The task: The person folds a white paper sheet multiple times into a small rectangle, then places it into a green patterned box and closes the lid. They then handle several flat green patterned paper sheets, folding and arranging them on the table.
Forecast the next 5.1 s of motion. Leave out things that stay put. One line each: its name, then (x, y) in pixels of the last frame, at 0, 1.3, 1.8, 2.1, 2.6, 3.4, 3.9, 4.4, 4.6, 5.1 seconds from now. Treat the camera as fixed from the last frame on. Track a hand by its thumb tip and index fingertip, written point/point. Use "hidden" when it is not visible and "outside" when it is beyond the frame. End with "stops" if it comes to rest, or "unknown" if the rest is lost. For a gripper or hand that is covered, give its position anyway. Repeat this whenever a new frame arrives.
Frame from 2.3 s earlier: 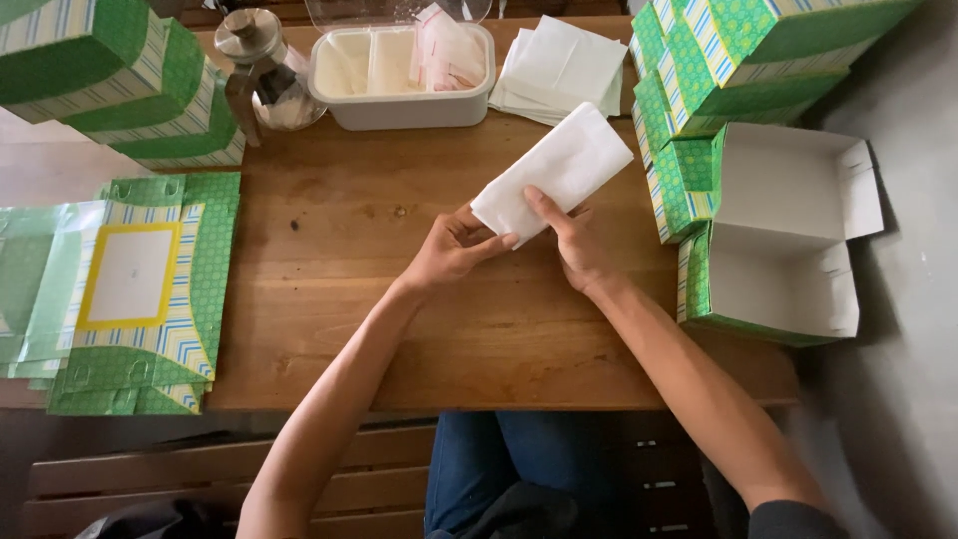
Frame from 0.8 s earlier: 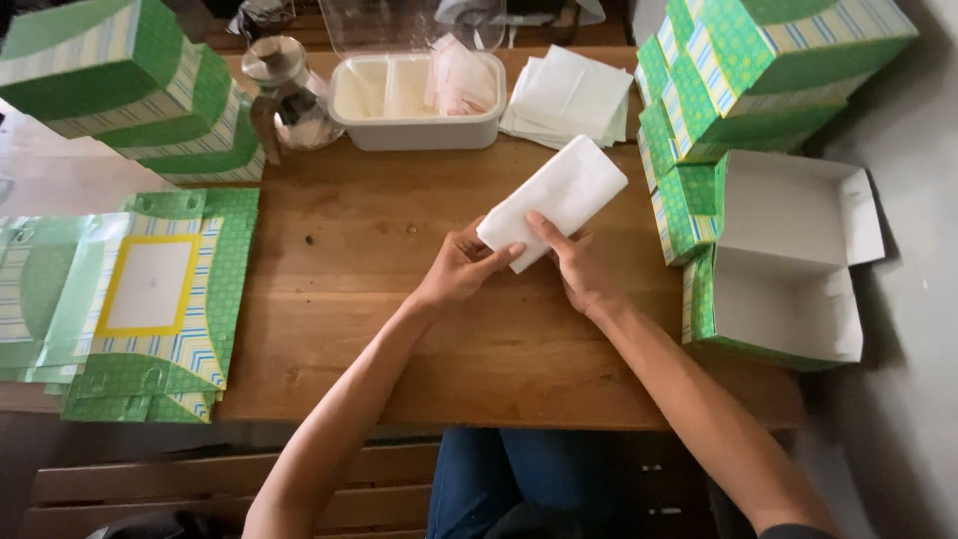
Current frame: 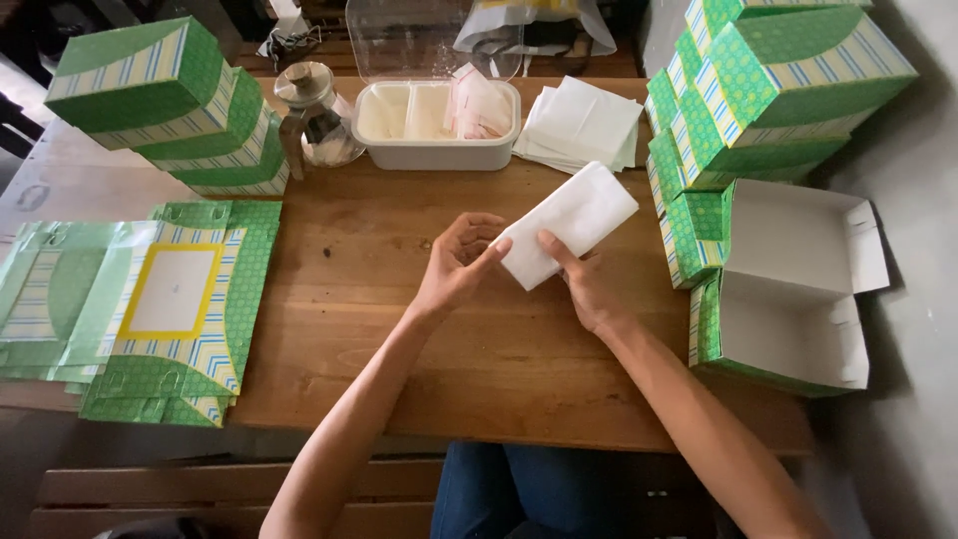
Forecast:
folded white paper sheet: (566, 225) (548, 225) (540, 220) (547, 231) (524, 251) (528, 267) (532, 276) (523, 258) (517, 248) (503, 233)
left hand: (513, 246)/(501, 220) (521, 260)/(508, 254) (517, 257)/(504, 252) (519, 254)/(515, 251) (513, 249)/(507, 247) (518, 255)/(514, 257) (524, 269)/(520, 267) (513, 248)/(508, 250) (508, 241)/(503, 242) (490, 227)/(487, 229)
right hand: (530, 232)/(550, 217) (597, 202)/(576, 198) (594, 205)/(573, 212) (547, 231)/(549, 235) (537, 239)/(532, 249) (552, 223)/(543, 225) (571, 216)/(560, 215) (538, 237)/(535, 239) (534, 246)/(533, 247) (520, 266)/(524, 270)

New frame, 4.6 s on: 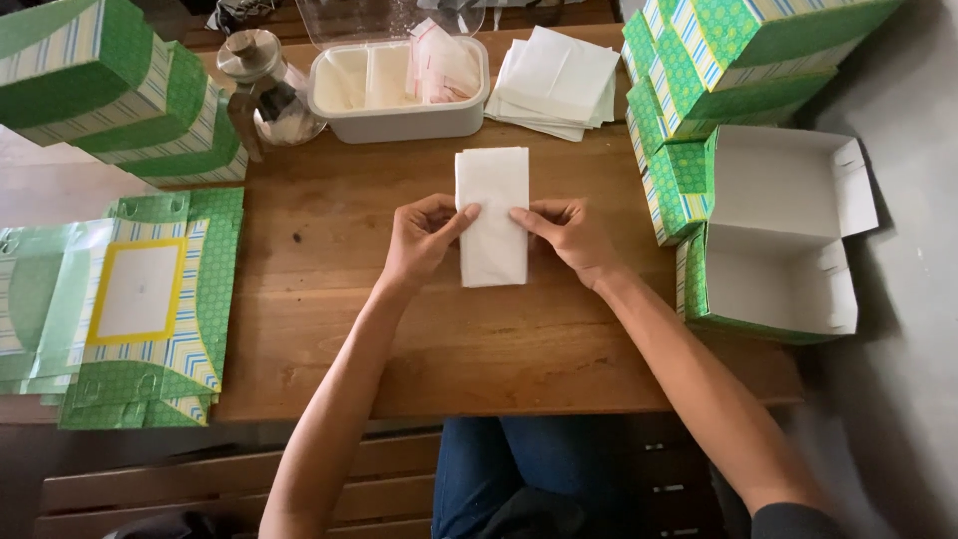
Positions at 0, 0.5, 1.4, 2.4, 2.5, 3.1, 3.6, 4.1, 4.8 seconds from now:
folded white paper sheet: (493, 216) (476, 201) (464, 193) (489, 190) (497, 199) (504, 210) (502, 204) (495, 225) (510, 224)
left hand: (483, 210)/(478, 211) (463, 195)/(460, 198) (449, 187)/(448, 192) (477, 205)/(469, 206) (464, 196)/(460, 185) (481, 220)/(476, 202) (476, 215)/(470, 199) (454, 195)/(451, 185) (502, 281)/(502, 259)
right hand: (510, 213)/(509, 214) (497, 235)/(501, 239) (492, 247)/(494, 238) (526, 198)/(532, 192) (532, 195)/(537, 189) (529, 198)/(527, 190) (518, 205)/(521, 196) (511, 222)/(508, 214) (547, 213)/(534, 209)

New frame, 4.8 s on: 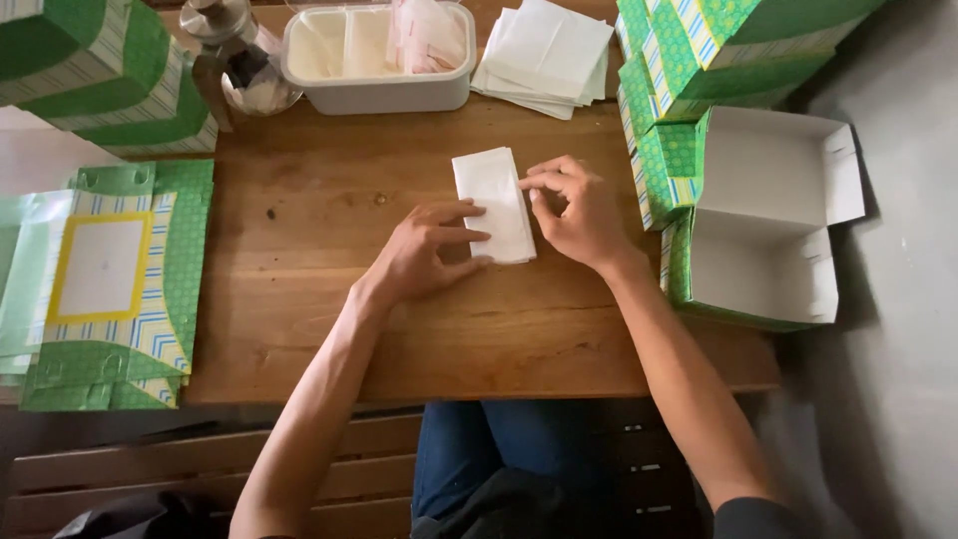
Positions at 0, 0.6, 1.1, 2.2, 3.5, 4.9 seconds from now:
folded white paper sheet: (494, 205) (497, 202) (488, 187) (493, 189) (484, 183) (490, 192)
left hand: (485, 264)/(485, 241) (483, 256)/(479, 253) (473, 216)/(472, 215) (479, 242)/(473, 232) (480, 238)/(486, 222) (488, 239)/(443, 171)
right hand: (533, 194)/(520, 190) (532, 186)/(519, 182) (506, 244)/(512, 222) (528, 220)/(536, 219) (514, 198)/(518, 192) (522, 220)/(541, 192)

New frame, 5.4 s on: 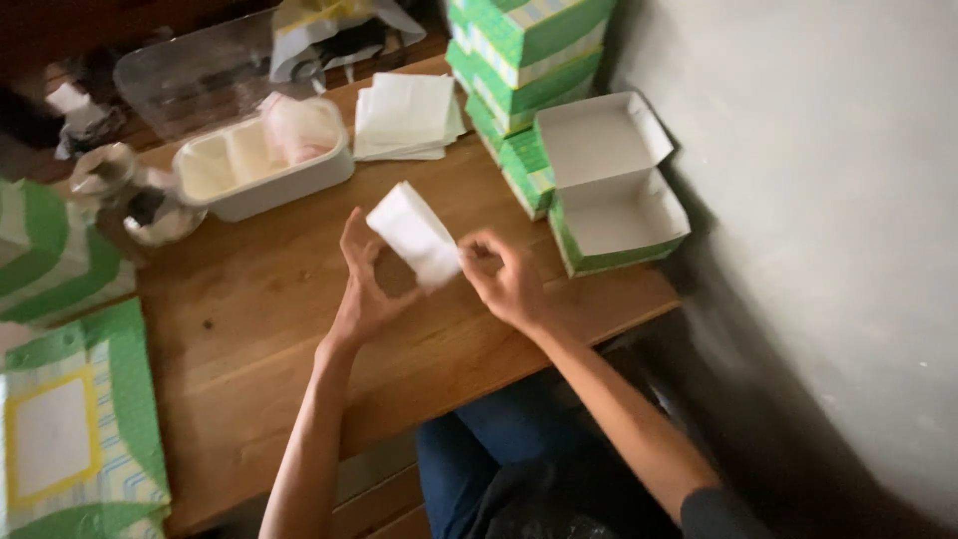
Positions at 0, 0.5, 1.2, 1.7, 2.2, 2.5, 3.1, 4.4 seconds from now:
folded white paper sheet: (415, 235) (684, 251) (620, 215) (425, 175) (396, 282) (411, 281) (390, 298) (398, 285)
green patterned box with hinged lid: (608, 187) (608, 187) (522, 278) (497, 299) (497, 299) (497, 299) (458, 309) (466, 306)
left hand: (442, 298)/(393, 230) (593, 293)/(591, 236) (435, 304)/(435, 297) (446, 348)/(386, 290) (443, 345)/(370, 267) (456, 350)/(405, 286) (351, 310)/(338, 285) (415, 336)/(377, 285)
right hand: (460, 257)/(458, 251) (710, 310)/(723, 297) (634, 278)/(644, 249) (494, 239)/(476, 159) (466, 263)/(456, 264) (464, 253)/(465, 261) (447, 263)/(439, 266) (439, 274)/(435, 293)

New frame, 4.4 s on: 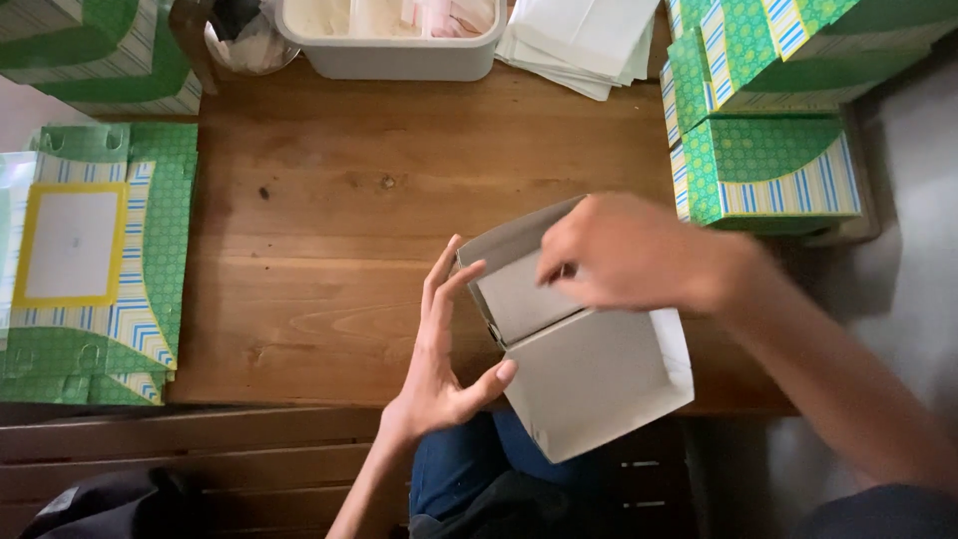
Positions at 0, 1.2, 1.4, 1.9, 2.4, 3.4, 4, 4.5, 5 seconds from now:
folded white paper sheet: (524, 296) (583, 368) (583, 368) (583, 368) (583, 368) (583, 368) (583, 368) hidden hidden
green patterned box with hinged lid: (572, 326) (597, 332) (617, 329) (592, 303) (556, 279) (558, 265) (532, 306) (524, 304) (523, 307)
left hand: (513, 364)/(485, 265) (528, 457)/(504, 367) (561, 507)/(546, 418) (596, 489)/(523, 384) (564, 400)/(443, 312) (572, 393)/(438, 335) (566, 411)/(468, 330) (565, 406)/(483, 326) (556, 404)/(476, 320)
right hand: (559, 275)/(539, 290) (778, 404)/(744, 425) (701, 451)/(645, 482) (667, 336)/(678, 389) (684, 267)/(627, 321) (641, 318)/(640, 269) (622, 355)/(617, 305) (611, 352)/(601, 320) (615, 361)/(604, 325)

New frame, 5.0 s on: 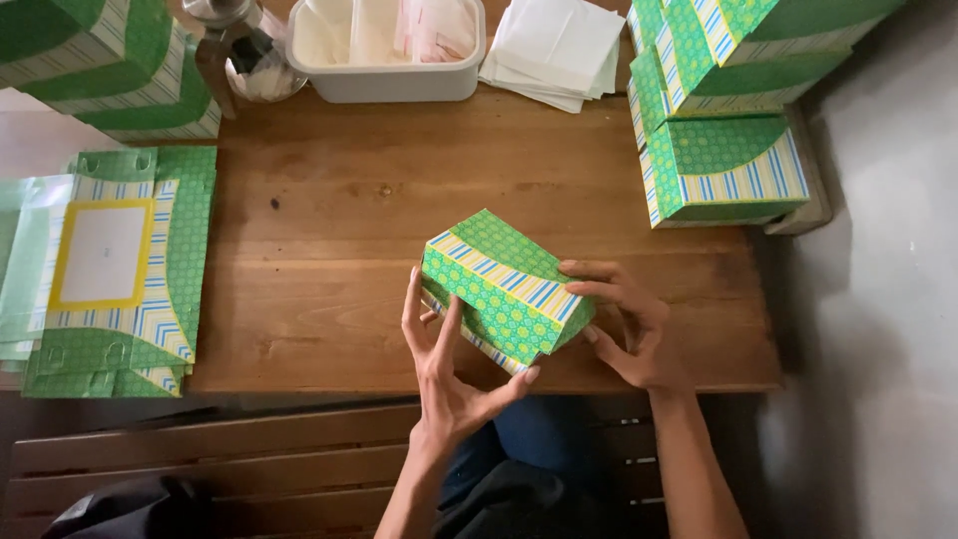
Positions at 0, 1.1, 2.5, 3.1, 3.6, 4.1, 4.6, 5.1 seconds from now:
green patterned box with hinged lid: (504, 290) (503, 283) (508, 286) (588, 180) (669, 150) (701, 138) (670, 131) (670, 131)
left hand: (534, 371)/(457, 292) (529, 373)/(455, 293) (521, 366)/(491, 280) (626, 263)/(622, 141) (705, 215)/(718, 108) (728, 198)/(750, 80) (407, 276)/(367, 221) (162, 370)/(149, 358)
right hand: (582, 326)/(569, 291) (584, 297)/(560, 291) (600, 293)/(590, 241) (636, 251)/(619, 248) (640, 249)/(612, 246) (642, 247)/(614, 241) (499, 308)/(482, 258) (403, 261)/(369, 220)

